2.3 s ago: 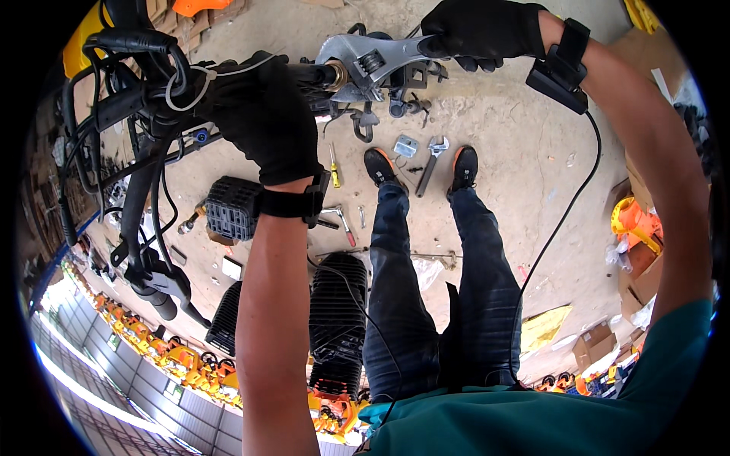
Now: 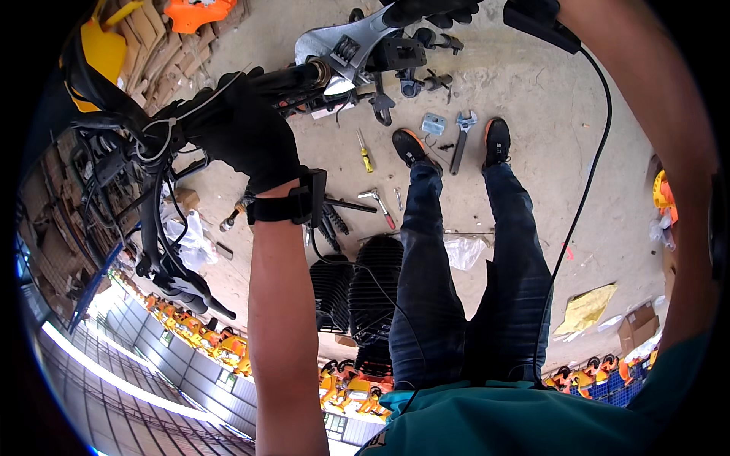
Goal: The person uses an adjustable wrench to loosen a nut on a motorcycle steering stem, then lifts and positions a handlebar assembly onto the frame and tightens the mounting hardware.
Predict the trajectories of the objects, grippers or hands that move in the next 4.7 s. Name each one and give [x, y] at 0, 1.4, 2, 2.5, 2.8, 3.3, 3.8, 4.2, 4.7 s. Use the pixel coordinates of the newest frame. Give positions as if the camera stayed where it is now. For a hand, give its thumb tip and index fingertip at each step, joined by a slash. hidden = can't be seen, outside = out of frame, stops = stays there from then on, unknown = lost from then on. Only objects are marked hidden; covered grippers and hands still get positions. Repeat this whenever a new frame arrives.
silver adjustable wrench: [376, 25] [521, 108] stops
dark-handled adjustable wrench: [461, 142] [461, 142] [461, 139] [473, 130] [506, 115] [459, 76] [422, 70] [400, 49] [389, 41]
left hand: [239, 78]/[210, 90] [175, 120]/[172, 113] [125, 169]/[116, 158] [168, 139]/[144, 135] [194, 129]/[183, 122] [244, 78]/[218, 90] [248, 71]/[251, 83] [248, 72]/[255, 85] [247, 73]/[248, 79]
right hand: [432, 24]/[435, 27] [521, 121]/[530, 119] [455, 148]/[466, 145] [462, 140]/[467, 142] [492, 117]/[493, 122] [437, 71]/[423, 77] [407, 75]/[415, 63] [388, 56]/[398, 48] [363, 51]/[392, 43]

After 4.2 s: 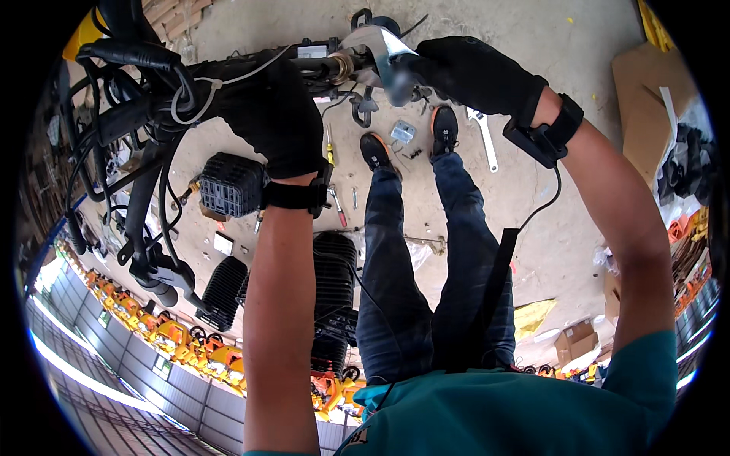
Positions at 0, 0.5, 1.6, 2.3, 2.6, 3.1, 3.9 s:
dark-handled adjustable wrench: [439, 78] [426, 64] [434, 103] [425, 88] [411, 110] [401, 168] [390, 43]
left hand: [278, 51]/[278, 66] [278, 52]/[275, 58] [282, 55]/[257, 62] [275, 49]/[274, 58] [279, 51]/[264, 56] [281, 57]/[271, 63] [295, 69]/[286, 70]
right hand: [411, 73]/[417, 66] [387, 61]/[410, 59] [391, 81]/[410, 101] [380, 77]/[400, 94] [373, 105]/[385, 105] [383, 144]/[384, 149] [396, 42]/[421, 50]

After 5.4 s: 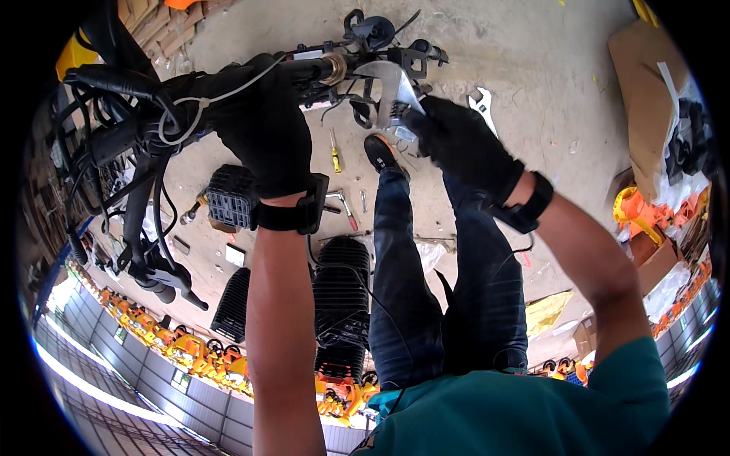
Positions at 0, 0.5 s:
dark-handled adjustable wrench: [439, 139] [395, 20]
right hand: [407, 120]/[412, 115] [386, 31]/[399, 32]

